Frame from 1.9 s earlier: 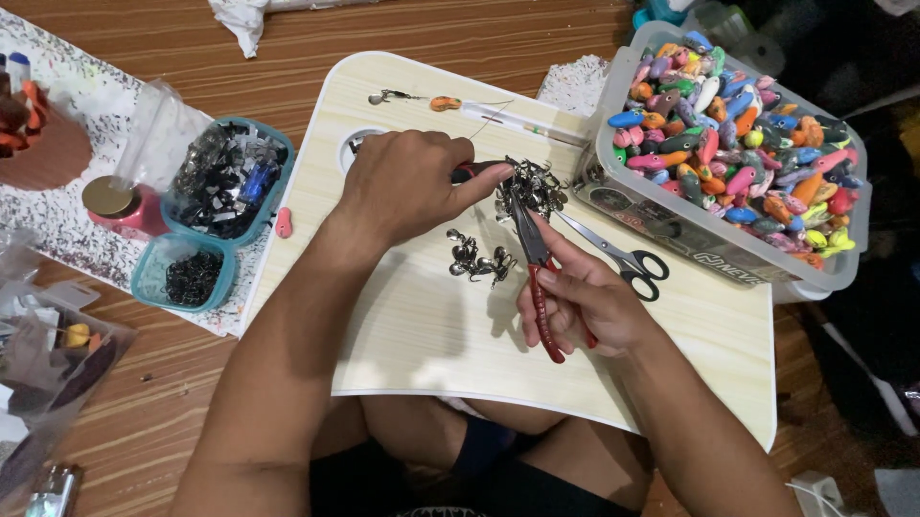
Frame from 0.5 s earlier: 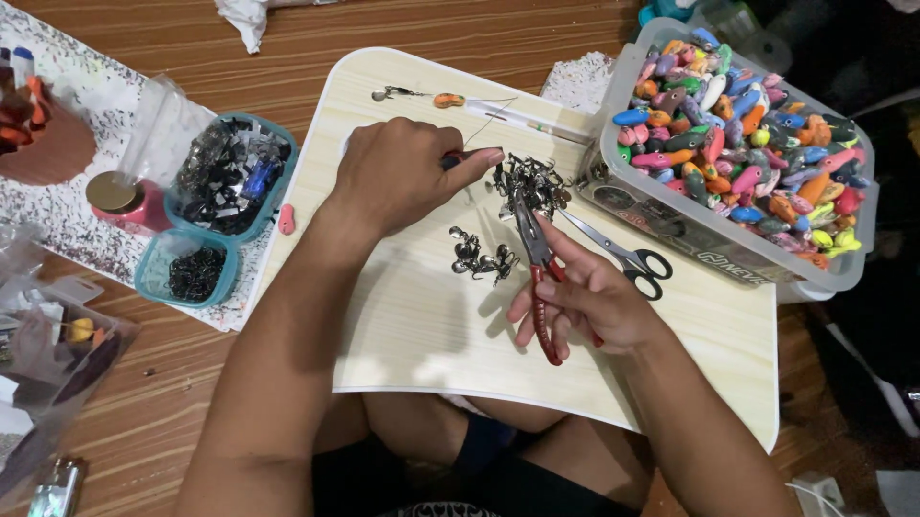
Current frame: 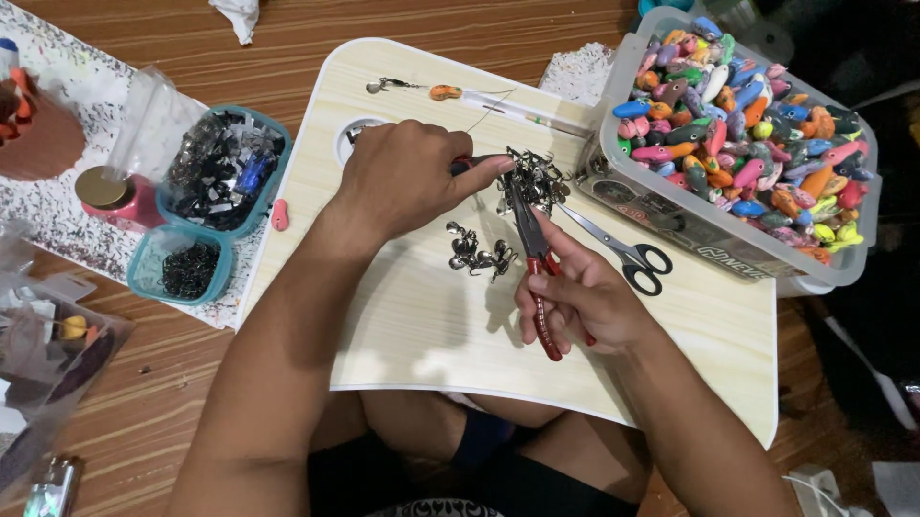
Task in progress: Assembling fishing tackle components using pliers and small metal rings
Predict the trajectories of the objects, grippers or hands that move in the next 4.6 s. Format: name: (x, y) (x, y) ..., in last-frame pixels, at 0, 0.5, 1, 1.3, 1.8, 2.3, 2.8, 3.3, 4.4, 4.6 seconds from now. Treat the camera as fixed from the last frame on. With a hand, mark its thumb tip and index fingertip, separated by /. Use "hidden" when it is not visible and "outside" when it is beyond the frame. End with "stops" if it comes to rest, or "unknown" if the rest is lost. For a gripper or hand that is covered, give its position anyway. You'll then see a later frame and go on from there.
red-handled long-nose pliers: (540, 263) (541, 264) (591, 229) (578, 220) (624, 200) (620, 195) (621, 200) (623, 208) (594, 236) (590, 240)
small red-and-black pliers: (460, 167) (461, 169) (455, 164) (493, 170) (532, 167) (487, 185) (456, 173) stops
fishing hook with swivel and spinner blade: (510, 169) (512, 168) (537, 181) (551, 188) (574, 199) (570, 199) (567, 199) (554, 185) (540, 200) (536, 202)
left hand: (502, 165)/(456, 172) (499, 168)/(458, 175) (497, 152)/(459, 172) (522, 155)/(479, 189) (541, 172)/(526, 186) (480, 200)/(460, 173) (545, 180)/(542, 179) (551, 197)/(564, 159) (534, 199)/(566, 176) (535, 203)/(564, 182)
right hand: (539, 278)/(526, 210) (537, 284)/(524, 209) (566, 240)/(561, 206) (538, 210)/(554, 185) (582, 196)/(575, 197) (589, 192)/(579, 190) (581, 199)/(573, 194) (605, 224)/(601, 191) (589, 252)/(576, 219) (579, 253)/(571, 222)

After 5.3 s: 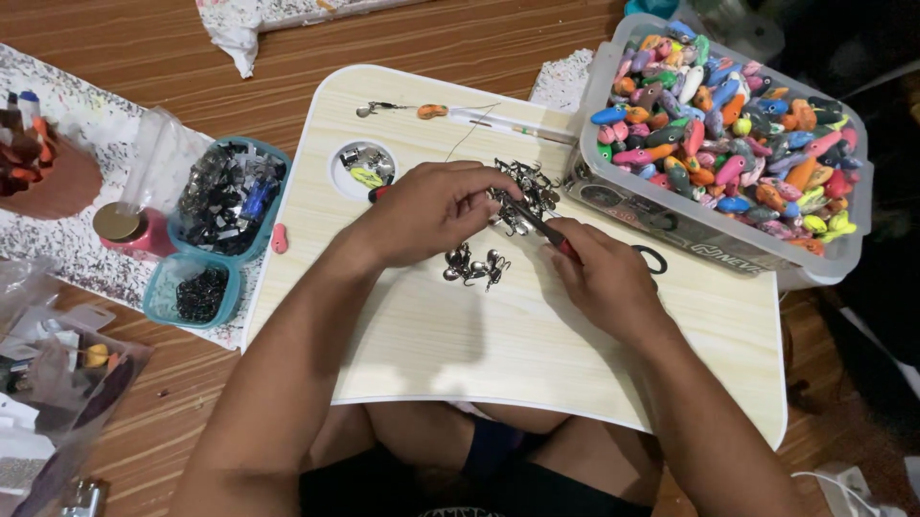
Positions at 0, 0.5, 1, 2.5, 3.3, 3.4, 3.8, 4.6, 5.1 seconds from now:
red-handled long-nose pliers: (563, 246) (558, 236) (561, 236) (559, 235) (559, 235) (558, 234) (578, 231) stops
small red-and-black pliers: (385, 195) (385, 195) (385, 195) (385, 195) (385, 195) (385, 195) (385, 195) (385, 195) (419, 214)
fishing hook with swivel and spinner blade: (499, 205) (421, 163) (427, 136) (425, 159) stops
fishing hook with swivel and spinner blade: hidden hidden hidden (508, 263) (519, 247) (521, 239) (526, 231) (537, 240) (533, 238)
left hand: (488, 206)/(519, 189) (405, 162)/(417, 152) (414, 152)/(417, 145) (510, 277)/(496, 252) (500, 256)/(497, 256) (501, 247)/(498, 248) (505, 247)/(510, 244) (517, 245)/(524, 242) (428, 237)/(395, 182)
right hand: (560, 262)/(549, 234) (552, 247)/(532, 231) (554, 242)/(536, 232) (553, 242)/(534, 233) (550, 241)/(533, 234) (550, 243)/(534, 234) (552, 250)/(549, 226) (549, 244)/(547, 240) (547, 237)/(548, 243)

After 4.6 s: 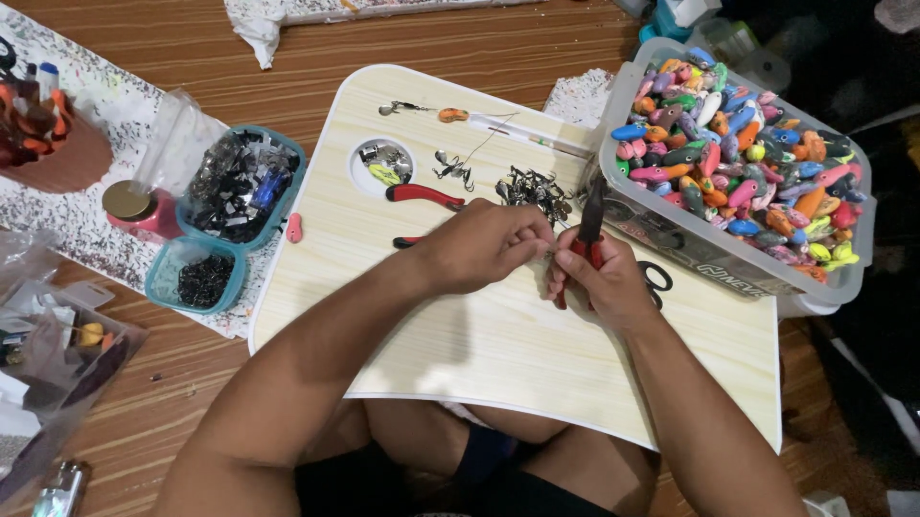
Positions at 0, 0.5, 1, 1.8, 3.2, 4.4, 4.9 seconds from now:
small red-and-black pliers: (436, 204) (449, 211) (452, 210) (477, 191) (476, 220) (482, 214) (485, 213)
fishing hook with swivel and spinner blade: (551, 248) (544, 248) (543, 247) (540, 244) (542, 217) stops
left hand: (534, 252)/(540, 249) (442, 239)/(415, 182) (447, 234)/(432, 185) (484, 202)/(476, 201) (513, 225)/(499, 231) stops
right hand: (560, 255)/(558, 250) (559, 248)/(558, 254) (558, 247)/(558, 251) (559, 247)/(558, 250) (571, 220)/(573, 231) (564, 224)/(566, 234) (561, 223)/(561, 233)

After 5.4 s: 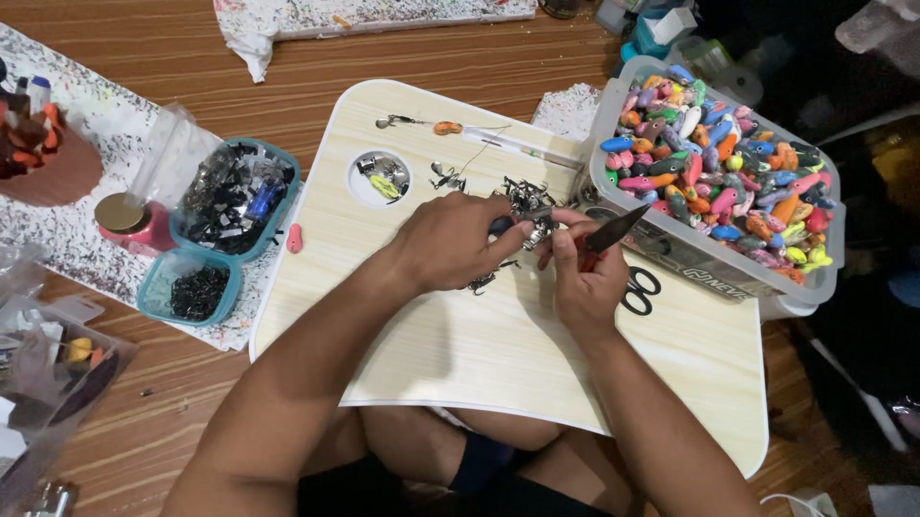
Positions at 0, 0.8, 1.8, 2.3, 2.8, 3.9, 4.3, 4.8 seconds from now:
red-handled long-nose pliers: (591, 247) (543, 267) (520, 258) (522, 255) (527, 241) (527, 251) (531, 261) (527, 261)
small red-and-black pliers: (499, 225) (453, 186) (464, 193) (464, 193) (466, 187) (476, 182) (454, 170) (455, 179)
fishing hook with swivel and spinner blade: (539, 233) (502, 191) (509, 196) (512, 192) (517, 183) (526, 180) (507, 181) (507, 190)
left hand: (521, 228)/(498, 236) (479, 188)/(448, 192) (489, 197)/(460, 201) (497, 196)/(464, 200) (502, 190)/(468, 195) (510, 182)/(480, 187) (487, 172)/(455, 174) (489, 182)/(457, 182)
right hand: (563, 232)/(564, 236) (538, 277)/(537, 200) (522, 260)/(527, 201) (520, 259)/(527, 199) (526, 250)/(526, 193) (525, 252)/(534, 190) (533, 263)/(526, 198) (533, 257)/(519, 203)

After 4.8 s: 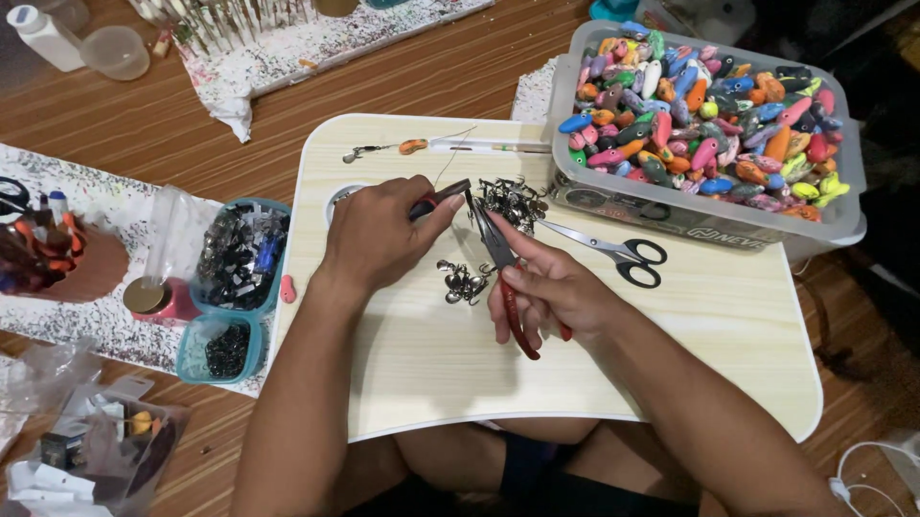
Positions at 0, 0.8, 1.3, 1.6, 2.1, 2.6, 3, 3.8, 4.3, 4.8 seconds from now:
red-handled long-nose pliers: (512, 271) (513, 271) (515, 272) (515, 270) (529, 270) (531, 252) (537, 239) (563, 223) (586, 211) (561, 237)
small red-and-black pliers: (421, 208) (426, 209) (427, 210) (430, 210) (415, 205) (402, 199) (383, 200) (457, 250) (470, 254) (477, 241)
fishing hook with swivel and spinner blade: (471, 208) (472, 211) (475, 207) (475, 210) (459, 201) (446, 196) (422, 199) (415, 201) stops
left hand: (452, 204)/(426, 209) (459, 205)/(429, 217) (459, 202)/(433, 216) (459, 203)/(432, 216) (445, 198)/(419, 214) (432, 191)/(408, 209) (407, 196)/(381, 213) (468, 269)/(465, 265) (479, 265)/(478, 262) (502, 246)/(506, 232)
right hand: (514, 268)/(493, 214) (511, 282)/(493, 216) (509, 282)/(492, 217) (502, 290)/(487, 209) (528, 286)/(500, 220) (527, 268)/(515, 205) (531, 254)/(513, 213) (551, 224)/(537, 201) (555, 221)/(555, 202) (515, 252)/(525, 235)

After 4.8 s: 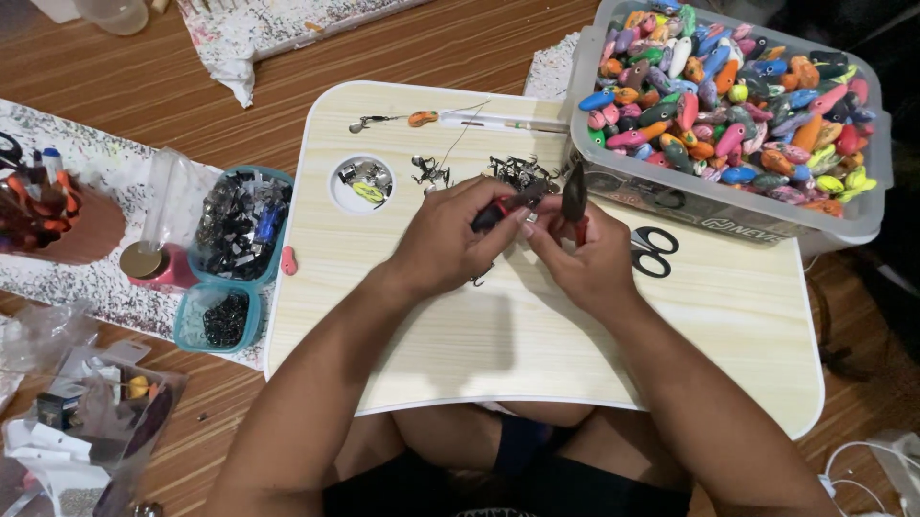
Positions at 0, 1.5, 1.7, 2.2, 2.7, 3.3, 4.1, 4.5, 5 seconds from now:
red-handled long-nose pliers: (576, 215) (580, 228) (585, 228) (595, 237) (590, 234) (585, 232) (586, 228) stops
left hand: (517, 220)/(522, 207) (521, 217)/(519, 202) (518, 218)/(513, 204) (507, 218)/(499, 220) (507, 223)/(491, 226) (507, 220)/(486, 232) (503, 217)/(484, 226) stops
right hand: (527, 229)/(539, 211) (533, 218)/(545, 212) (544, 211)/(551, 210) (555, 213)/(559, 220) (547, 214)/(553, 219) (544, 214)/(549, 216) stops

